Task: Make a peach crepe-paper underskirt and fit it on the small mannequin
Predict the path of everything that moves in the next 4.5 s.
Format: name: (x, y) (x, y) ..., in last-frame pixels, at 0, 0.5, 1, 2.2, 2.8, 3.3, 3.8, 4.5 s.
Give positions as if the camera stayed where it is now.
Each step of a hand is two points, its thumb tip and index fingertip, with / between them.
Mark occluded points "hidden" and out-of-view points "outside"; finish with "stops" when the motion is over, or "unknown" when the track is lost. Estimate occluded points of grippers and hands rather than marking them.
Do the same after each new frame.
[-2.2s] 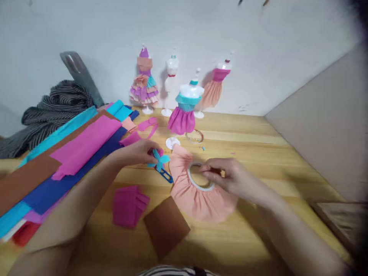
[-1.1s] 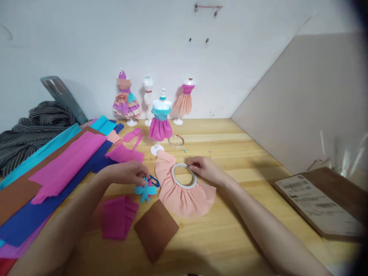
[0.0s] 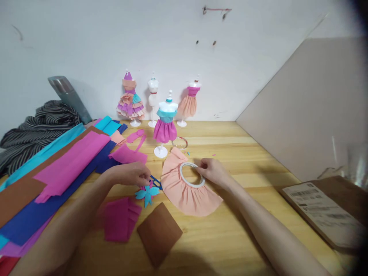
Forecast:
white double-sided tape roll: (192, 175) (195, 183) (187, 190) (192, 184) (188, 179) (192, 171) (196, 169) (188, 180)
pleated peach crepe-paper strip: (187, 198) (187, 209) (171, 209) (187, 214) (184, 204) (192, 196) (206, 199) (198, 222)
left hand: (147, 184)/(143, 188) (160, 174)/(160, 176) (175, 181)/(169, 186) (169, 169)/(154, 170) (159, 159)/(160, 152) (163, 163)/(168, 160) (174, 178)/(182, 180) (187, 195)/(183, 206)
right hand: (196, 167)/(201, 172) (195, 168)/(197, 171) (189, 174)/(183, 174) (189, 170)/(193, 172) (190, 169)/(193, 169) (196, 157)/(192, 148) (204, 157)/(195, 151) (195, 165)/(184, 158)

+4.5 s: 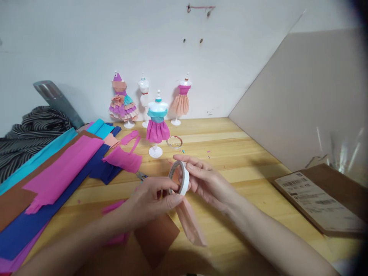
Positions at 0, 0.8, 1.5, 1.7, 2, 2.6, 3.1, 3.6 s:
white double-sided tape roll: (179, 179) (173, 178) (165, 183) (166, 183) (171, 180) (153, 153) (146, 173) hidden
pleated peach crepe-paper strip: (190, 221) (184, 224) (186, 227) (187, 228) (181, 227) (136, 188) (131, 195) hidden
left hand: (180, 194)/(177, 205) (171, 191)/(161, 205) (161, 202)/(156, 208) (162, 202)/(156, 208) (163, 199)/(157, 204) (133, 171)/(143, 171) (130, 174)/(130, 178) unknown
right hand: (186, 164)/(176, 158) (196, 187)/(187, 186) (187, 186)/(180, 186) (187, 186)/(181, 188) (191, 181)/(192, 189) (200, 149)/(202, 151) (190, 158)/(192, 160) (172, 181)/(170, 173)

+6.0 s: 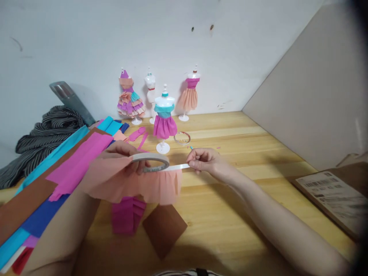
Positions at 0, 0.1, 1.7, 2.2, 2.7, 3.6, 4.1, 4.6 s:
white double-sided tape roll: (151, 162) (151, 160) hidden hidden (147, 153) (150, 151) (157, 151) (166, 162)
pleated peach crepe-paper strip: (135, 184) (136, 180) hidden hidden (141, 167) (143, 175) (148, 179) (148, 197)
blue thread snips: (146, 169) (146, 169) (146, 169) (165, 183) (169, 183) (198, 169) (200, 167) (199, 157)
right hand: (185, 164)/(189, 164) (185, 164)/(187, 164) (176, 176)/(178, 181) (171, 185)/(164, 185) (183, 186)/(174, 183) (198, 178)/(198, 172) (206, 162)/(192, 173) (199, 155)/(193, 170)

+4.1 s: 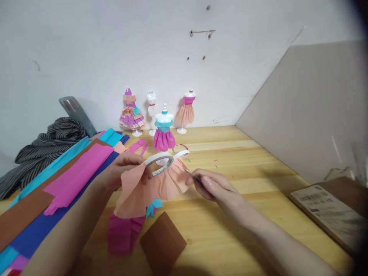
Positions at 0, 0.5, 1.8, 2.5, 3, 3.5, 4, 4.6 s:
white double-sided tape roll: (158, 163) (167, 174) (175, 177) (177, 183) (179, 184) (177, 183) (156, 174) (147, 166)
pleated peach crepe-paper strip: (149, 190) (149, 208) (158, 219) (160, 225) (160, 227) (159, 224) (135, 221) (128, 215)
blue thread snips: (197, 179) (195, 171) (195, 170) (199, 174) (198, 173) (205, 167) (215, 178) (181, 201)
short white tape offcut: hidden hidden hidden hidden hidden (202, 155) (193, 175) (187, 170)
left hand: (144, 167)/(146, 178) (153, 188)/(160, 195) (163, 197)/(173, 201) (164, 207)/(174, 210) (164, 207)/(175, 210) (163, 206)/(173, 208) (139, 195)/(150, 197) (133, 190)/(141, 188)
right hand: (203, 175)/(191, 186) (197, 168)/(192, 183) (197, 167)/(195, 182) (199, 168)/(194, 183) (200, 171)/(195, 185) (210, 171)/(201, 180) (206, 183)/(212, 190) (180, 188)/(182, 188)

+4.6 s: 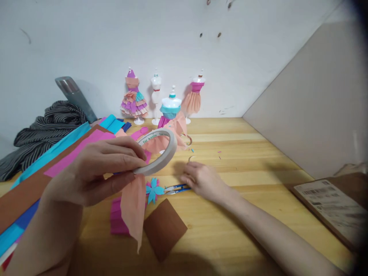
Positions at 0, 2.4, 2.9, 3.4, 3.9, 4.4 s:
white double-sided tape roll: (154, 151) (183, 191) (189, 186) (197, 193) (192, 191) (196, 177)
pleated peach crepe-paper strip: (134, 202) (158, 267) (173, 238) (202, 251) (187, 228) (203, 223)
left hand: (138, 175)/(147, 174) (157, 214)/(178, 223) (173, 204)/(183, 215) (188, 215)/(182, 232) (191, 200)/(195, 199) (157, 161)/(170, 152)

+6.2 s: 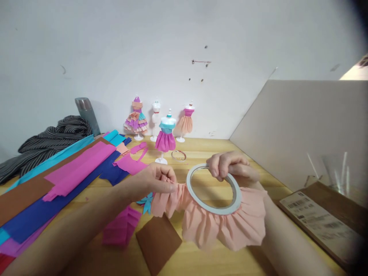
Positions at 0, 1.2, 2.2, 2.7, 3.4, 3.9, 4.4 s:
white double-sided tape roll: (213, 189) (200, 181) (247, 175) (253, 172) (270, 165) (268, 166) (262, 166)
pleated peach crepe-paper strip: (219, 226) (210, 217) (250, 218) (259, 215) (270, 205) (268, 204) (263, 204)
small mannequin with turquoise top and magenta skirt: (166, 136) (166, 136) (166, 138) (161, 135) (164, 165) (167, 178) (165, 180)
left hand: (179, 189)/(171, 187) (168, 174)/(168, 176) (166, 159)/(162, 155) (172, 150)/(170, 159) (169, 186)/(168, 204) (175, 201)/(178, 197) (176, 208)/(178, 202)
right hand: (226, 170)/(226, 180) (212, 168)/(211, 172) (254, 154)/(252, 163) (260, 151)/(255, 161) (266, 145)/(270, 156) (263, 145)/(267, 156) (262, 148)/(262, 157)

